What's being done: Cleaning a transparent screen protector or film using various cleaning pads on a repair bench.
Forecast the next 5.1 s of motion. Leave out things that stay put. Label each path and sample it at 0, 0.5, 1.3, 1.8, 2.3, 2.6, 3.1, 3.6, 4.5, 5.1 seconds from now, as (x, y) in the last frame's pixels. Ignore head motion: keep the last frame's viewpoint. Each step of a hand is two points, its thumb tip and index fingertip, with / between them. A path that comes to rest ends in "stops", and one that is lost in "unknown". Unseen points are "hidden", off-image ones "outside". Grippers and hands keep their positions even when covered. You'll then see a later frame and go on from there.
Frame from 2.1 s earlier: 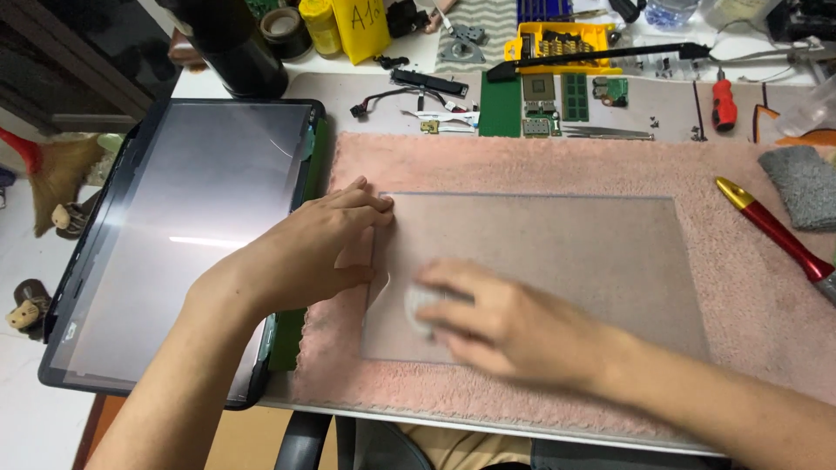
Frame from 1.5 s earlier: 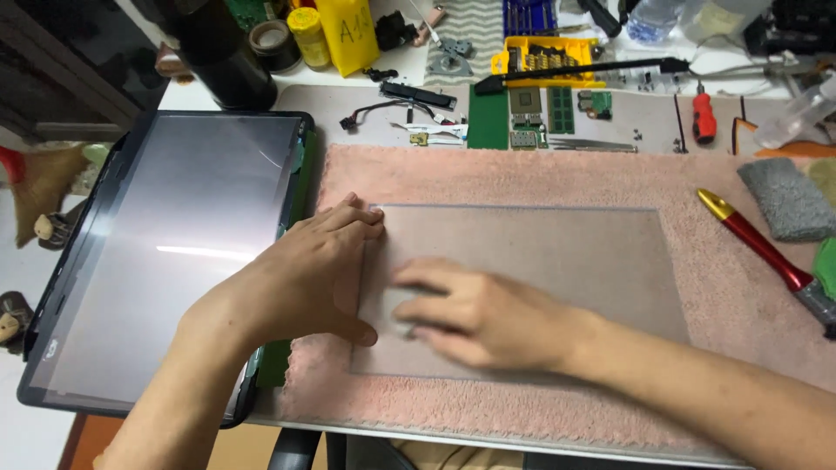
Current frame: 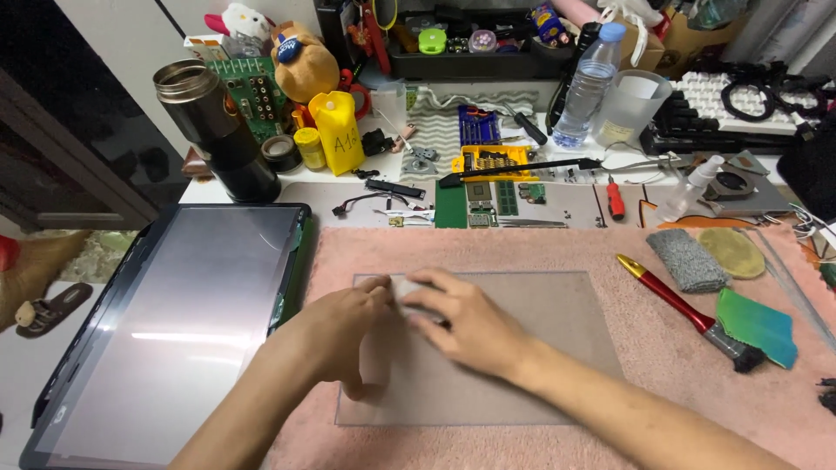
round white and yellow cleaning pad: (411, 294) (409, 354) (425, 379) (434, 334) (428, 350) (422, 310) (446, 309) (466, 289) (450, 317) (454, 374)
left hand: (364, 403)/(383, 305) (373, 404)/(388, 300) (365, 412)/(384, 291) (431, 435)/(404, 295) (449, 403)/(396, 293) (453, 406)/(391, 289) (455, 409)/(393, 287) (455, 408)/(416, 299) (450, 409)/(408, 295) (435, 357)/(413, 294)
right hand: (411, 324)/(404, 311) (405, 367)/(395, 358) (421, 413)/(406, 396) (435, 366)/(424, 351) (430, 370)/(415, 353) (423, 328)/(409, 317) (442, 329)/(429, 318) (460, 310)/(449, 300) (453, 342)/(438, 332) (457, 389)/(428, 377)

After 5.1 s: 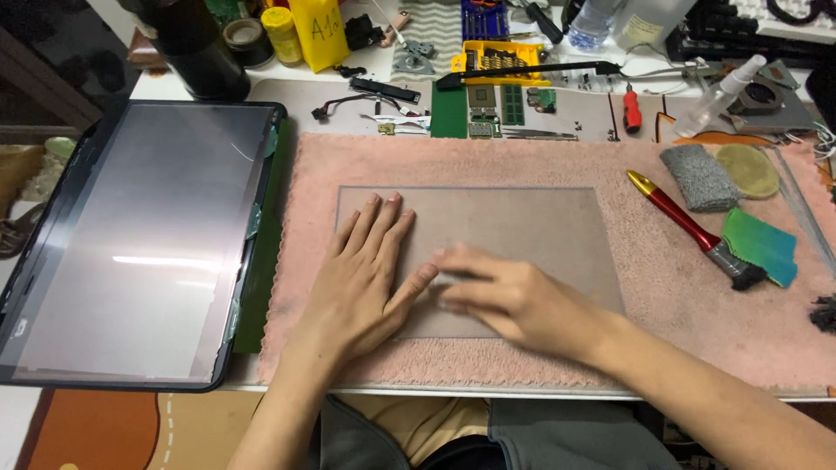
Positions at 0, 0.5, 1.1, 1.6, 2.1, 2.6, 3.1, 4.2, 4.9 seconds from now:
round white and yellow cleaning pad: (453, 289) (450, 286) (479, 300) (477, 274) (478, 234) (489, 204) (512, 203) (511, 242) (537, 316)
left hand: (433, 272)/(409, 206) (421, 263)/(413, 211) (445, 282)/(441, 236) (477, 323)/(443, 231) (478, 324)/(441, 231) (477, 326)/(450, 234) (490, 316)/(456, 252) (493, 318)/(456, 246) (471, 286)/(462, 249)
right hand: (456, 303)/(426, 291) (461, 309)/(436, 299) (492, 320)/(466, 312) (482, 295)/(461, 285) (479, 254)/(461, 241) (483, 226)/(469, 206) (507, 224)/(491, 204) (512, 264)/(490, 249) (551, 337)/(520, 324)

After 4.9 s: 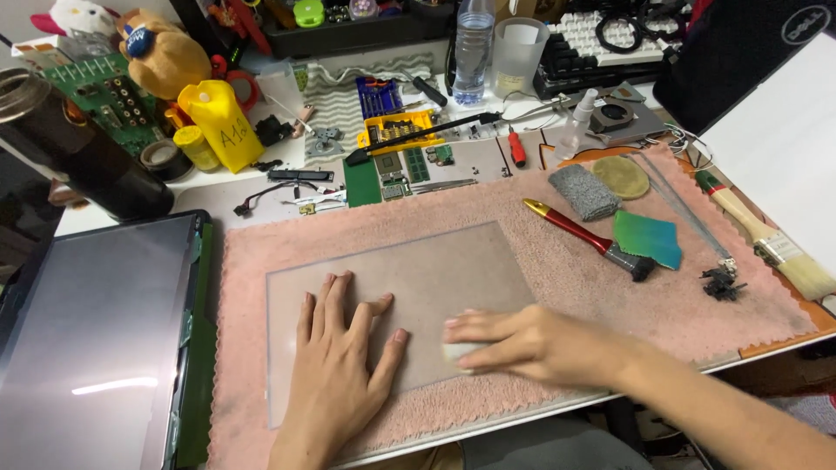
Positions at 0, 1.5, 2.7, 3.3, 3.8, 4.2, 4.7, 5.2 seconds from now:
round white and yellow cleaning pad: (464, 349) (459, 309) (502, 330) (269, 423) (492, 349) (493, 337) (301, 384) (512, 285)
left hand: (400, 336)/(388, 302) (437, 373)/(386, 307) (286, 352)/(296, 337) (276, 347)/(294, 334) (297, 358)/(300, 336) (309, 439)/(292, 326) (314, 426)/(282, 308) (311, 430)/(281, 312)
right hand: (481, 365)/(449, 360) (467, 315)/(444, 309) (502, 353)/(477, 331) (266, 454)/(245, 443) (492, 372)/(464, 357) (493, 358)/(472, 341) (314, 411)/(279, 405) (511, 305)/(484, 292)

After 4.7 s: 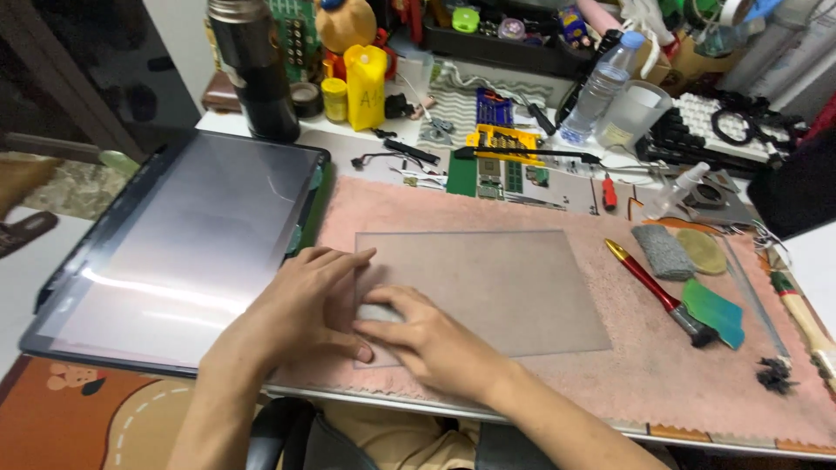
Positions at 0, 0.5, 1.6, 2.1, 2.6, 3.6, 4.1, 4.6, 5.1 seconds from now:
round white and yellow cleaning pad: (379, 319) (580, 305) (560, 285) (485, 290) (370, 293) (352, 266) (563, 242) (561, 245) (605, 220)
left hand: (366, 362)/(372, 252) (367, 363)/(371, 255) (370, 367)/(373, 314) (370, 352)/(374, 330) (369, 355)/(350, 373) (367, 355)/(343, 373) (371, 351)/(350, 366) (390, 296)/(366, 279) (375, 270)/(359, 244)
right hand: (382, 345)/(355, 329) (575, 321)/(551, 302) (561, 293)/(548, 274) (453, 303)/(465, 267) (368, 321)/(343, 283) (338, 294)/(316, 254) (552, 255)/(543, 226) (564, 260)/(563, 216) (594, 244)/(607, 207)

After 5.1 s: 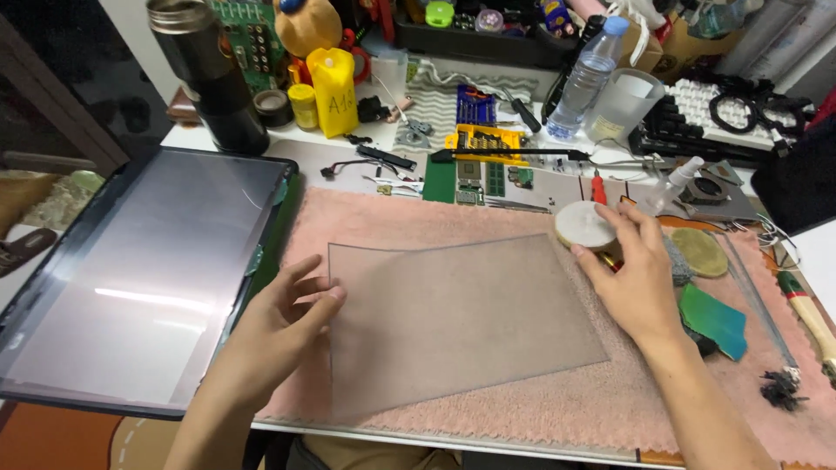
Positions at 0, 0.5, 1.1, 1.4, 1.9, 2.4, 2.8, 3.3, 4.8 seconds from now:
translucent plastic screen sheet: (457, 317) (466, 318) (505, 323) (502, 321) (467, 253) (469, 296) (442, 309) (439, 298) (449, 311)
small clear spray bottle: (669, 187) (669, 187) (669, 187) (669, 187) (669, 187) (669, 187) (669, 187) (669, 187) (612, 201)
left hand: (337, 293)/(326, 262) (314, 274)/(326, 253) (329, 285)/(340, 280) (327, 279)/(331, 278) (290, 246)/(314, 253) (316, 285)/(299, 241) (321, 287)/(322, 271) (305, 281)/(304, 264) (323, 286)/(323, 269)
right hand: (580, 250)/(594, 210) (609, 286)/(587, 256) (640, 280)/(621, 253) (638, 278)/(619, 253) (686, 263)/(646, 266) (621, 303)/(608, 289) (636, 289)/(622, 286) (653, 271)/(624, 239) (612, 190)/(621, 156)

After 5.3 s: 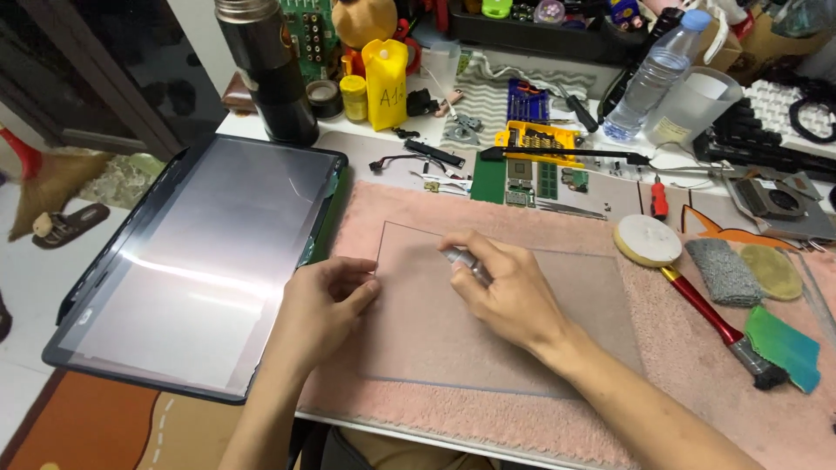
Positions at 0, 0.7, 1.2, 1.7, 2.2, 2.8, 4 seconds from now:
small clear spray bottle: (470, 265) (533, 282) (593, 355) (698, 252) (760, 185) (734, 202) (734, 202)
brush with red and gold handle: (716, 320) (716, 320) (716, 320) (716, 320) (716, 320) (711, 313) (403, 200)
left hand: (379, 292)/(377, 270) (374, 292)/(378, 271) (378, 283)/(379, 269) (374, 283)/(375, 274) (364, 277)/(364, 268) (373, 279)/(371, 261) (380, 284)/(388, 285)
right hand: (460, 270)/(440, 246) (521, 290)/(501, 267) (575, 346)/(552, 331) (697, 244)/(687, 216) (765, 175)/(778, 162) (706, 331)/(716, 319) (387, 218)/(383, 222)

